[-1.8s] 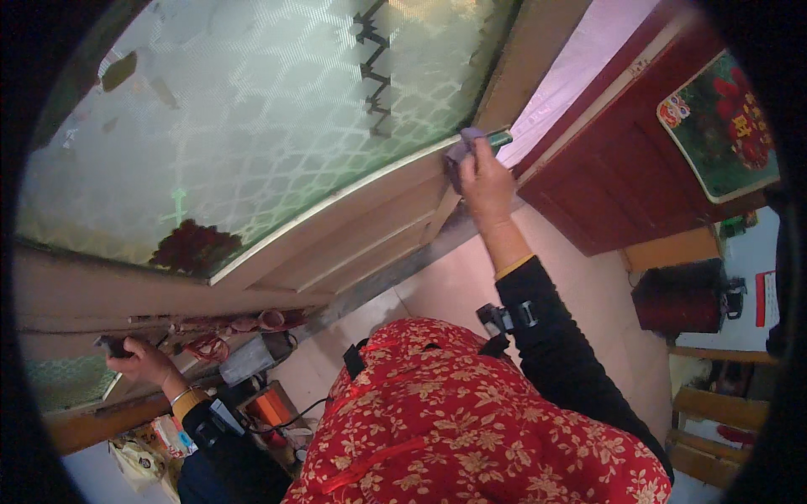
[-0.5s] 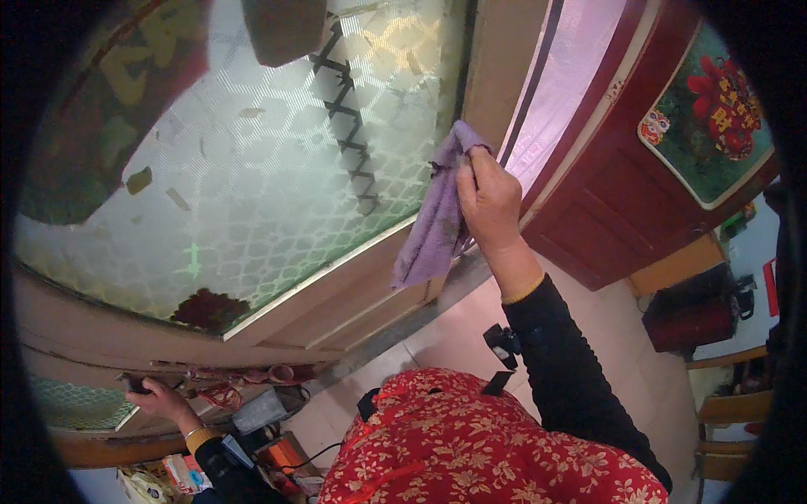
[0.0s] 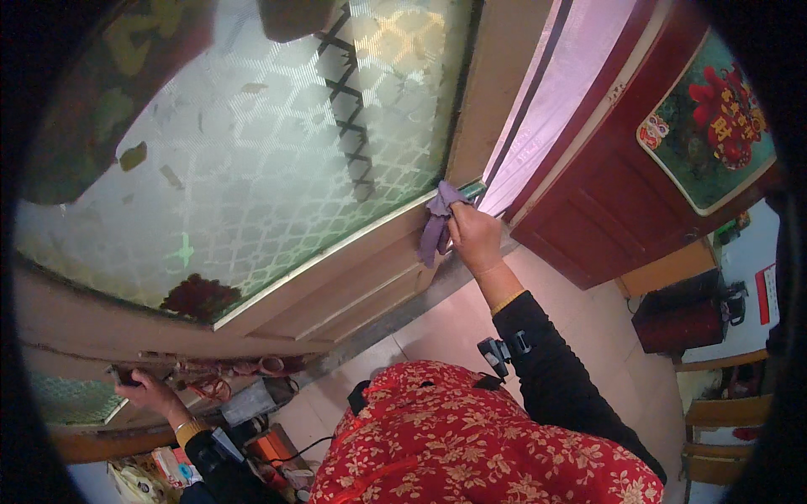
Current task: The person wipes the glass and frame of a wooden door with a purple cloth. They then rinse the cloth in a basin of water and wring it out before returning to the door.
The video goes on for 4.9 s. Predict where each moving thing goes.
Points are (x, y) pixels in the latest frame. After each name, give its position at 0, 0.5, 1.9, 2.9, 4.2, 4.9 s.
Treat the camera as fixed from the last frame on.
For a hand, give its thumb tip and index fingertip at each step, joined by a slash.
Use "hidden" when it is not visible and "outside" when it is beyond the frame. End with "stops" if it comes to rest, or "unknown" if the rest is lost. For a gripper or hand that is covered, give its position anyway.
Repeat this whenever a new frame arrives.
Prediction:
purple cloth: (438, 219) (507, 223) (492, 223) (407, 353) (312, 336) (448, 261)
wooden door with glass pane and green latch: (334, 258) (334, 258) (334, 258) (334, 258) (335, 170) (350, 158)
left hand: (130, 373)/(118, 375) (133, 368)/(120, 369) (142, 339)/(119, 336) (399, 376)/(379, 356) (330, 319)/(311, 329) (460, 262)/(447, 258)
right hand: (453, 213)/(451, 200) (552, 194)/(542, 182) (540, 204)/(527, 199) (426, 335)/(420, 343) (494, 222)/(489, 218) (489, 223)/(480, 215)

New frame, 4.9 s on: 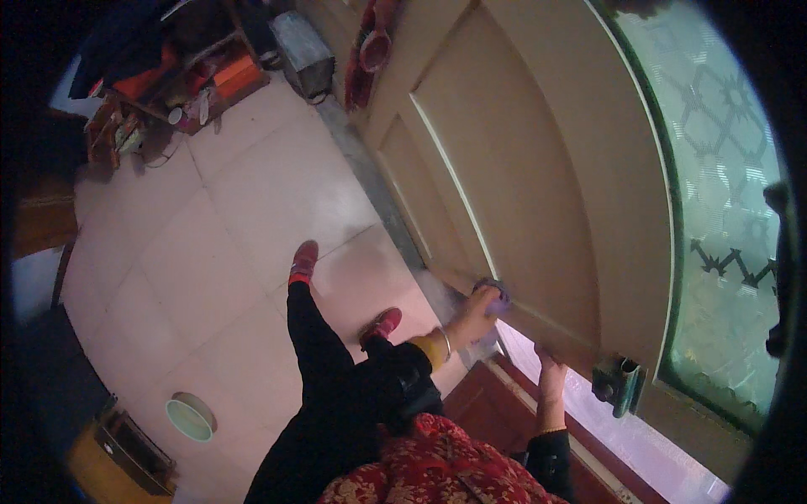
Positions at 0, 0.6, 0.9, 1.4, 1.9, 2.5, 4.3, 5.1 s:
purple cloth: (494, 295) (398, 85) (416, 118) (476, 268) (465, 302) (378, 200) (423, 248) (383, 175)
wooden door with glass pane and green latch: (637, 183) (666, 210) (676, 233) (684, 238) (689, 194) (649, 176) (629, 191) (607, 176)
left hand: (494, 311)/(498, 294) (427, 121)/(421, 94) (435, 155)/(433, 128) (484, 311)/(495, 282) (460, 309)/(464, 304) (377, 195)/(376, 187) (431, 273)/(434, 256) (384, 189)/(383, 176)
right hand: (538, 349)/(547, 336) (539, 350)/(541, 342) (534, 353)/(537, 344) (535, 346)/(543, 335) (548, 356)/(557, 346) (556, 367)/(556, 364) (614, 389)/(605, 377) (578, 372)/(587, 360)

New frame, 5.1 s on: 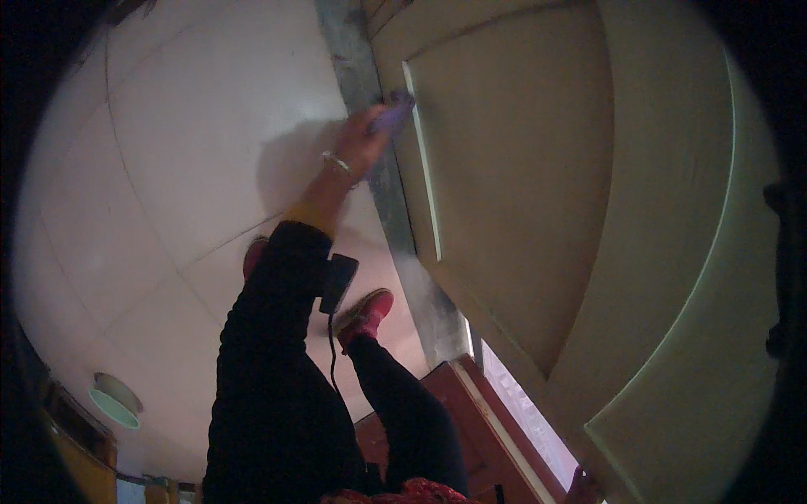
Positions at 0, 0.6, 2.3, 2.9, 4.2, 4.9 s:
purple cloth: (392, 115) (380, 49) (106, 325) hidden hidden hidden
wooden door with glass pane and green latch: (719, 277) (732, 288) hidden hidden hidden hidden
left hand: (388, 140)/(392, 115) (392, 67)/(398, 47) (77, 315)/(90, 282) unknown
right hand: (585, 463)/(596, 449) (584, 497)/(585, 481) (580, 418)/(592, 406) (567, 424)/(566, 407) unknown

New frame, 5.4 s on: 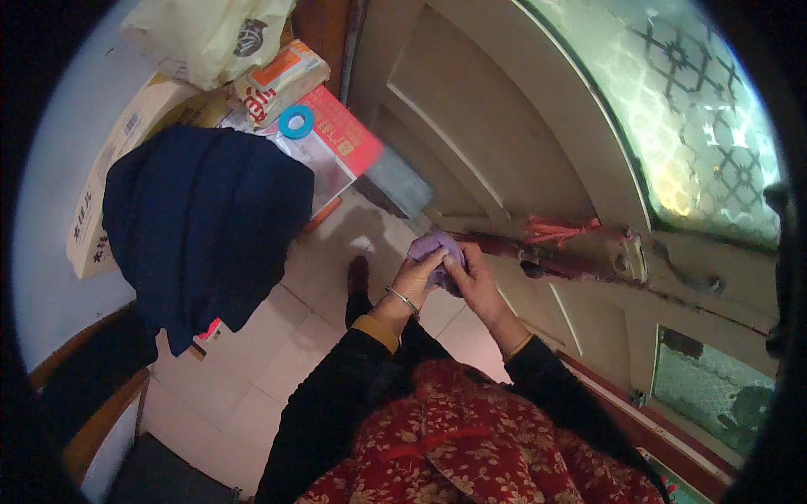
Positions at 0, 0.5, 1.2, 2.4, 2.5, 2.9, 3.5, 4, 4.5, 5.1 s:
purple cloth: (438, 252) (434, 154) (380, 85) (509, 234) (507, 257) (411, 116) (427, 125) (505, 224) (456, 169) (403, 106)
left hand: (440, 251)/(442, 240) (429, 139)/(423, 136) (392, 91)/(366, 81) (499, 239)/(502, 220) (501, 252)/(504, 235) (415, 128)/(393, 111) (437, 138)/(425, 118) (502, 240)/(508, 219) (448, 180)/(457, 167) (411, 120)/(405, 107)
right hand: (450, 262)/(453, 246) (489, 297)/(485, 293) (493, 318)/(489, 315) (488, 324)/(484, 318) (487, 323)/(482, 318) (478, 324)/(474, 321) (480, 335)/(474, 328) (481, 341)/(476, 336) (473, 329)/(467, 324) (472, 326)/(467, 320)

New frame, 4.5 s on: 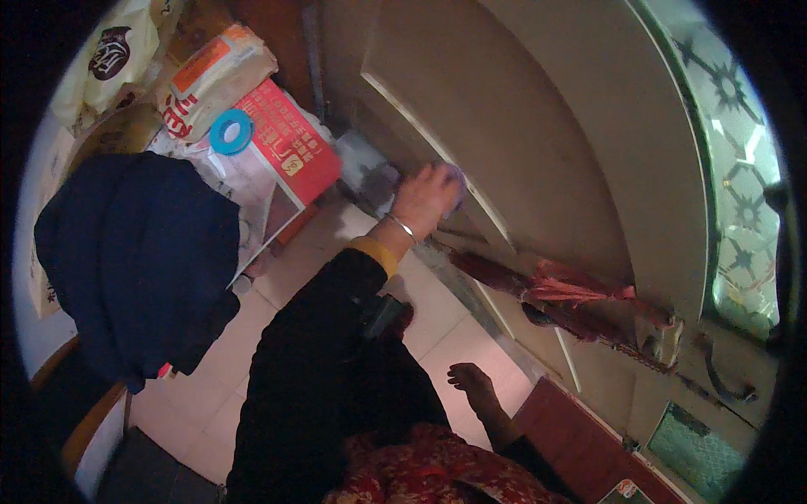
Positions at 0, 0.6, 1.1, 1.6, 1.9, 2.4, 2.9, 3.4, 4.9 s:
purple cloth: (451, 185) (388, 102) (401, 118) (418, 140) (383, 94) (429, 152) (505, 254) (488, 236) (481, 315)
left hand: (440, 199)/(452, 183) (397, 120)/(390, 103) (395, 133)/(396, 111) (416, 148)/(413, 130) (385, 108)/(380, 100) (429, 163)/(423, 143) (507, 274)/(513, 254) (479, 246)/(496, 233) (467, 320)/(481, 297)
right hand: (457, 375)/(451, 368) (456, 373)/(451, 363) (450, 361)/(445, 353) (462, 362)/(454, 354) (466, 368)/(460, 362) (463, 381)/(459, 373) (467, 390)/(462, 384) (466, 384)/(460, 377) (514, 408)/(511, 404)

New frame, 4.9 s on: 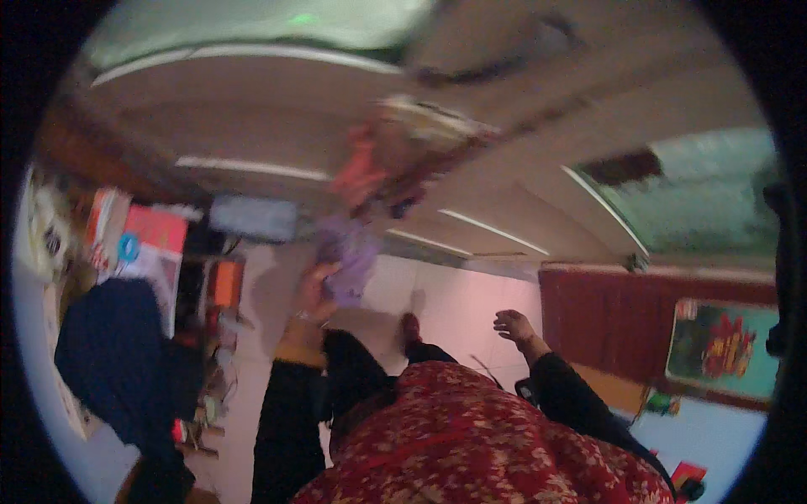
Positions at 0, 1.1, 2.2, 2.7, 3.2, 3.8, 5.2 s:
purple cloth: (348, 256) (371, 396) (566, 393) (513, 437) (402, 467) (308, 453) (479, 486)
wooden door with glass pane and green latch: (593, 217) (552, 192) (647, 386) (645, 447) (562, 451) (468, 435) (523, 491)
left hand: (332, 268)/(342, 243) (365, 397)/(360, 376) (567, 386)/(565, 366) (512, 435)/(482, 447) (394, 475)/(368, 476) (290, 468)/(274, 455) (486, 495)/(476, 494)
right hand: (499, 317)/(495, 315) (631, 258)/(622, 249) (607, 363)/(601, 348) (544, 443)/(532, 439) (468, 440)/(450, 430) (445, 422)/(431, 416) (473, 485)/(463, 484)

